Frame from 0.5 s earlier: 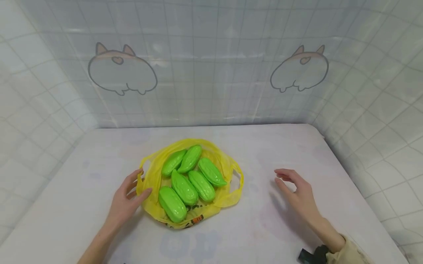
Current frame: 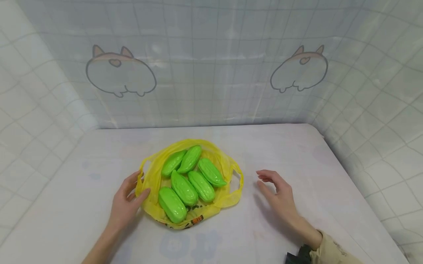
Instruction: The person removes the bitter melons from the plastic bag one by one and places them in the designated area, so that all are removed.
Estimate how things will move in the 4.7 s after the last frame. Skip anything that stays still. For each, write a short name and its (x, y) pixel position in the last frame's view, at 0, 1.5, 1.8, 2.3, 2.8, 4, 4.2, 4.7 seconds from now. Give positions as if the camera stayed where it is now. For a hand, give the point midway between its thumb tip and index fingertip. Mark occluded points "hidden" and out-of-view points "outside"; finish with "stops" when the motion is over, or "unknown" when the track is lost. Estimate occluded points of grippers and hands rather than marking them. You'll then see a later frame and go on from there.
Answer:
green bitter melon: (211, 172) (211, 172) (211, 172) (212, 172) (218, 171) (232, 167) (235, 167) (244, 162)
right hand: (253, 179) (213, 183) (212, 182) (215, 181) (223, 177) (242, 170) (244, 169) (255, 164)

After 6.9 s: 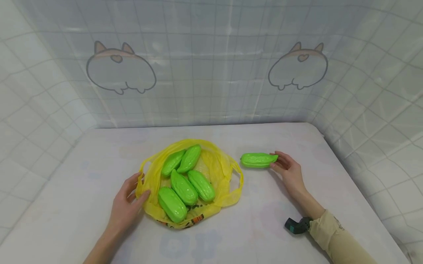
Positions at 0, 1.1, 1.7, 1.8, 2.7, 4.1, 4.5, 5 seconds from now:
right hand: (268, 158) (268, 160) (270, 158) (270, 158) (267, 162) (219, 181) (210, 187) (202, 192)

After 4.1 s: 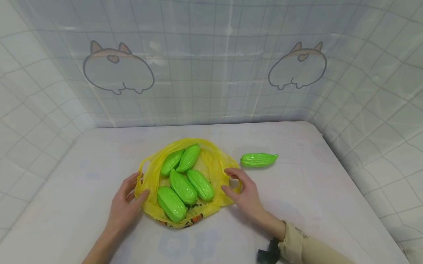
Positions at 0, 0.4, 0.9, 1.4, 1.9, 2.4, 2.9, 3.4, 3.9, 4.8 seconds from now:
green bitter melon: (200, 185) (200, 185) (200, 185) (200, 184) (200, 183) (201, 182) (202, 181) (205, 181) (211, 177) (223, 175)
right hand: (218, 181) (209, 186) (201, 192) (199, 194) (201, 191) (203, 189) (205, 188) (208, 188) (217, 185) (230, 181)

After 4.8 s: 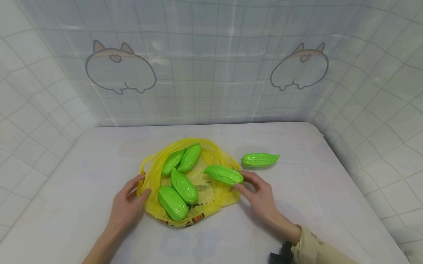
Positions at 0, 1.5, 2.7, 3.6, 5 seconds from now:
green bitter melon: (224, 175) (243, 174) (259, 174) (264, 173) (263, 174)
right hand: (231, 181) (252, 178) (270, 176) stops

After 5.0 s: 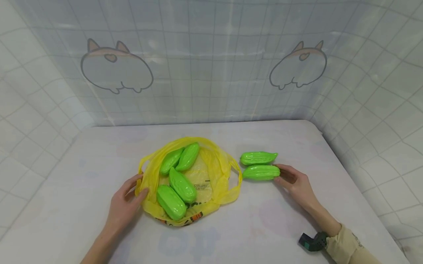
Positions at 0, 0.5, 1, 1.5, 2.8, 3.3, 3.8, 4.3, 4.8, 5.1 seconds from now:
right hand: (270, 173) (270, 172) (271, 172) (272, 172) (237, 185) (214, 187) (204, 187) (196, 189) (186, 193) (183, 195)

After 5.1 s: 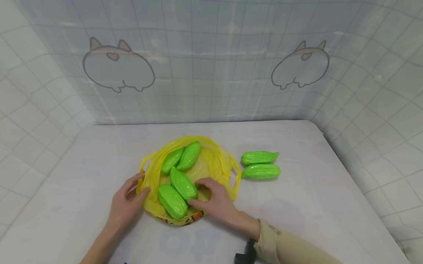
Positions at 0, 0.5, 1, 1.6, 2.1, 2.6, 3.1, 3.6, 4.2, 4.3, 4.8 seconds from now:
green bitter melon: (184, 185) (184, 184) (184, 184) (190, 182) (193, 183) (200, 181) (209, 181) (220, 182) (233, 182) (235, 182) (240, 183)
right hand: (184, 195) (185, 195) (188, 192) (196, 188) (200, 188) (209, 186) (217, 185) (230, 185) (243, 184) (245, 184) (250, 184)

